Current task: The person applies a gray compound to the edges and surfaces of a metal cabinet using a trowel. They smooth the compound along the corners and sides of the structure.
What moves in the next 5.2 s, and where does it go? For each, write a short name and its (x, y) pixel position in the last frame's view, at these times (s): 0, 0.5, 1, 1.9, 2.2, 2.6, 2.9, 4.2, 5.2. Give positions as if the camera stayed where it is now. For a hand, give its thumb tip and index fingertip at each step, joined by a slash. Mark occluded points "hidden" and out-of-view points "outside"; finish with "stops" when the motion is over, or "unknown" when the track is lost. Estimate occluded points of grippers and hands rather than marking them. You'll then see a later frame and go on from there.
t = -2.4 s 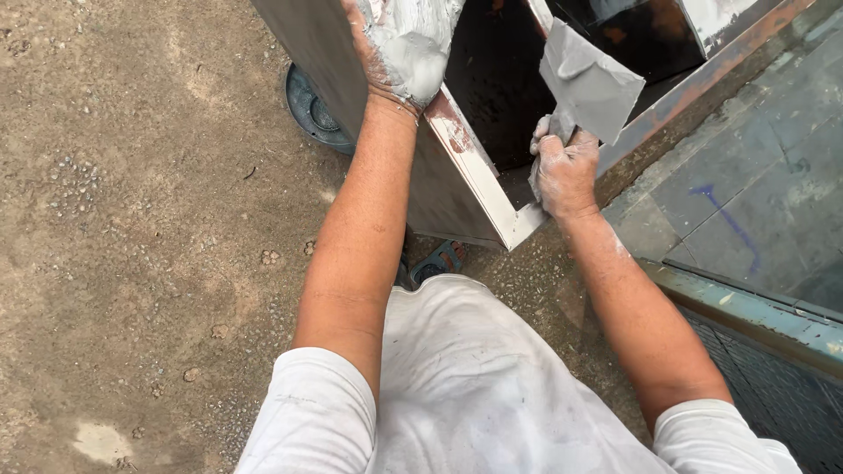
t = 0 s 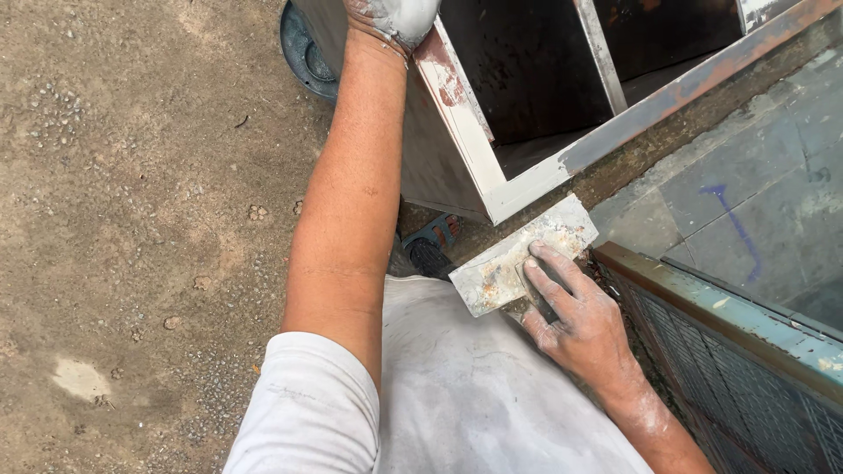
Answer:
metal trowel with wide blade: (523, 257) (567, 170) (611, 183) (675, 100) (552, 161) (549, 188) (659, 102) (713, 113) (568, 164)
right hand: (518, 295)/(520, 247) (572, 246)/(573, 198) (615, 221)/(617, 176) (667, 129)/(672, 107) (541, 196)/(554, 172) (525, 229)/(547, 207) (655, 136)/(656, 116) (689, 173)/(677, 151) (642, 163)/(599, 176)

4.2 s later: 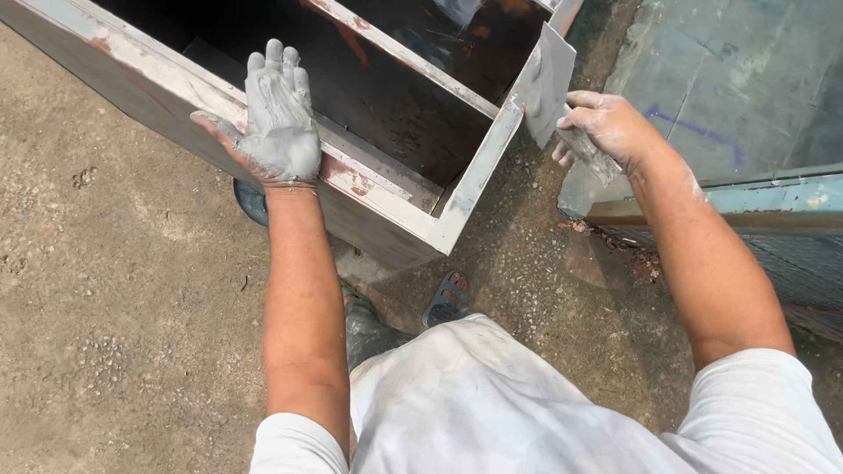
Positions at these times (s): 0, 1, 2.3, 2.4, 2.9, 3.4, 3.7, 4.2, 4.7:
metal trowel with wide blade: (551, 90) (470, 182) (354, 150) (345, 155) (361, 132) (430, 219) (461, 160) (402, 174) (367, 178)
left hand: (194, 121)/(264, 57) (431, 376)/(398, 320) (527, 352)/(491, 309) (523, 350)/(489, 308) (501, 360)/(467, 316) (489, 357)/(457, 312) (498, 363)/(467, 318) (500, 360)/(469, 315) (499, 370)/(468, 325)
right hand: (563, 136)/(550, 125) (521, 150)/(493, 178) (407, 113)/(380, 148) (401, 107)/(374, 142) (411, 100)/(387, 135) (477, 176)/(454, 214) (510, 127)/(477, 167) (465, 131)/(432, 169) (418, 131)/(384, 173)

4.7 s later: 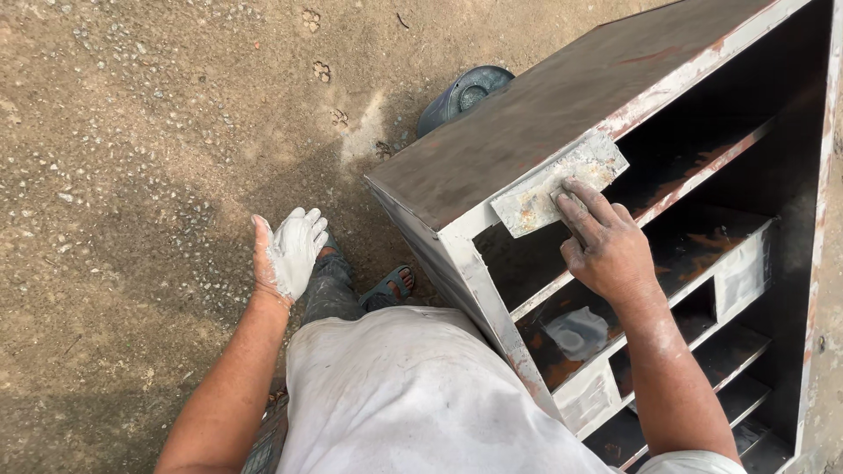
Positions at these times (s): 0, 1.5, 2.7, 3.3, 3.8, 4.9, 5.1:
metal trowel with wide blade: (558, 184) (549, 160) (566, 193) (458, 225) (668, 160) (489, 304) (491, 338)
left hand: (250, 220)/(305, 210) outside/(280, 2) (336, 61)/(374, 115) (397, 25)/(424, 56) (199, 41)/(240, 82) (281, 1)/(308, 54) outside/(321, 58)
right hand: (573, 248)/(559, 201) (537, 202)/(547, 177) (530, 220)/(532, 226) (410, 248)/(437, 221) (681, 162)/(666, 166) (464, 312)/(473, 310) (453, 332)/(470, 329)

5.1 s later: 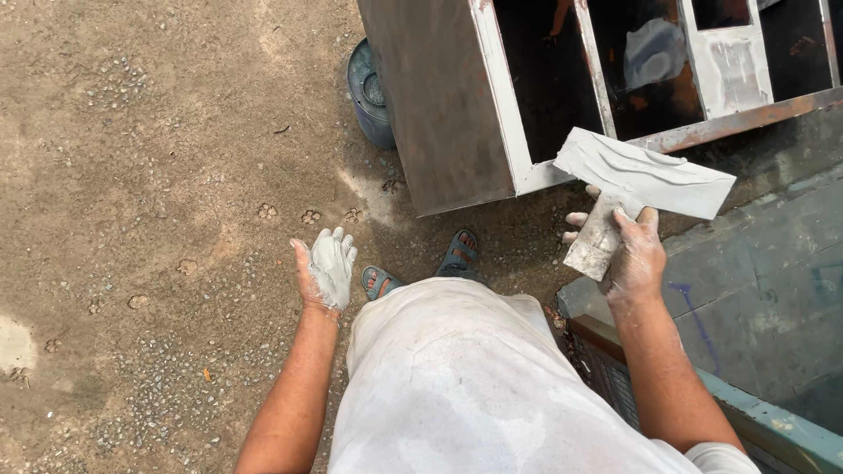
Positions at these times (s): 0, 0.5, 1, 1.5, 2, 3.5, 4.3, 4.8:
metal trowel with wide blade: (639, 179) (554, 194) (540, 181) (537, 122) (572, 204) (639, 125) (664, 138) (547, 212)
left hand: (291, 243)/(330, 228) (288, 244)/(326, 239) (285, 244)/(322, 240) (298, 233)/(334, 230) (296, 245)/(330, 243) (287, 117)/(324, 136) (288, 105)/(318, 129) (281, 127)/(312, 152)
right hand: (618, 211)/(621, 193) (552, 245)/(558, 199) (538, 241)/(545, 195) (547, 170)/(537, 129) (587, 263)/(581, 216) (627, 151)/(628, 157) (660, 172)/(657, 156) (563, 238)/(564, 215)

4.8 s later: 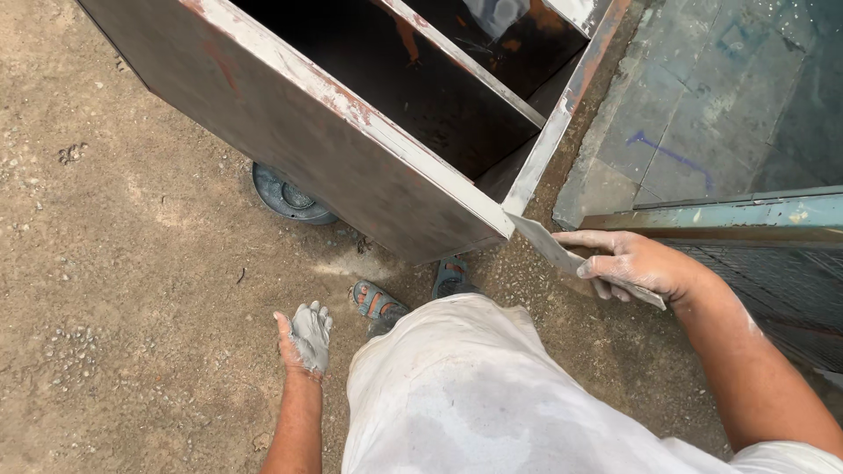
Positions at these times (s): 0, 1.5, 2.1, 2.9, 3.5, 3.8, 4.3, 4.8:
metal trowel with wide blade: (551, 246) (548, 414) (501, 257) (463, 271) (446, 267) (502, 266) (523, 242) (474, 280)
left hand: (273, 318)/(306, 307) (468, 354)/(446, 328) (346, 454)/(314, 470) (325, 416)/(300, 418) (353, 368)/(333, 359) (325, 376)/(304, 368) (346, 397)/(326, 392) (363, 361)/(345, 354)
right hand: (583, 265)/(562, 236) (588, 410)/(544, 396) (498, 283)/(505, 243) (459, 291)/(472, 260) (440, 279)/(451, 255) (494, 290)/(502, 257) (533, 275)/(522, 241) (471, 299)/(466, 281)

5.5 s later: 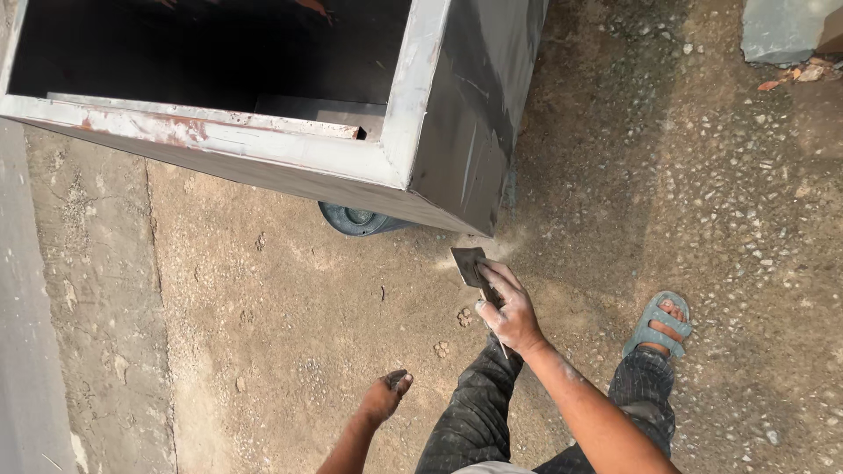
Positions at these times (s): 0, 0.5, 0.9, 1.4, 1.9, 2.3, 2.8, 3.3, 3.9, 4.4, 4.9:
metal trowel with wide blade: (473, 271) (477, 171) (516, 224) (481, 248) (501, 174) (490, 256) (534, 330) (512, 100) (493, 308) (564, 293) (526, 294)
left hand: (409, 372)/(402, 370) (440, 377)/(436, 382) (479, 343)/(476, 338) (502, 347)/(499, 347) (486, 346)/(484, 350) (441, 289)/(456, 293) (497, 246)/(552, 242) (436, 298)/(475, 299) (445, 258)/(508, 258) (504, 222)/(554, 212) (480, 262)/(482, 277)
right hand: (480, 287)/(482, 248) (505, 211)/(485, 176) (515, 260)/(512, 230) (481, 272)/(486, 241) (499, 202)/(504, 177) (494, 280)/(494, 249) (566, 356)/(545, 332) (525, 148)/(520, 118) (526, 342)/(499, 309) (574, 331)/(563, 298) (556, 308)/(528, 293)

